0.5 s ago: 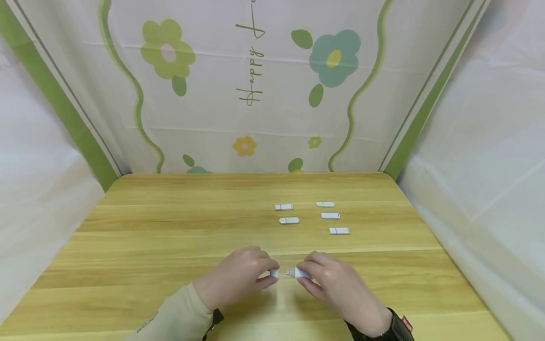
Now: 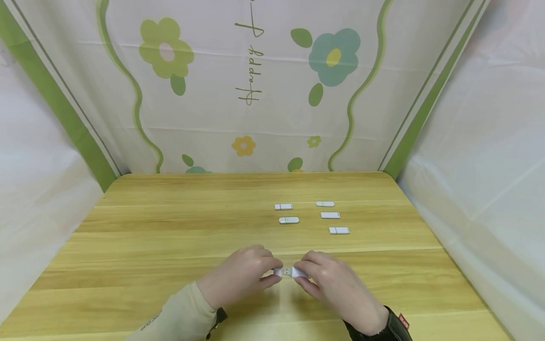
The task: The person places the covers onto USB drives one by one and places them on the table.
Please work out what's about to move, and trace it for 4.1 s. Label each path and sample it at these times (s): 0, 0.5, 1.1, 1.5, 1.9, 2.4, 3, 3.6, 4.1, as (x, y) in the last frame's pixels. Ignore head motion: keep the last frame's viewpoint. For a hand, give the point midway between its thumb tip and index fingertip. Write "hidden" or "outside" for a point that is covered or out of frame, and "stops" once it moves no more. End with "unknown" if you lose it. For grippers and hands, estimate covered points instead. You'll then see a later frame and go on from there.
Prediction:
white USB drive: (296, 272) (295, 274) (298, 269) (297, 262) (298, 251) (297, 241) (298, 237) stops
small white USB cap: (278, 272) (280, 272) (287, 268) (287, 261) (289, 251) (291, 240) (292, 236) stops
left hand: (280, 278) (281, 279) (287, 275) (288, 267) (289, 256) (288, 246) (291, 242) stops
right hand: (295, 278) (293, 280) (296, 275) (297, 268) (298, 256) (298, 245) (299, 242) stops

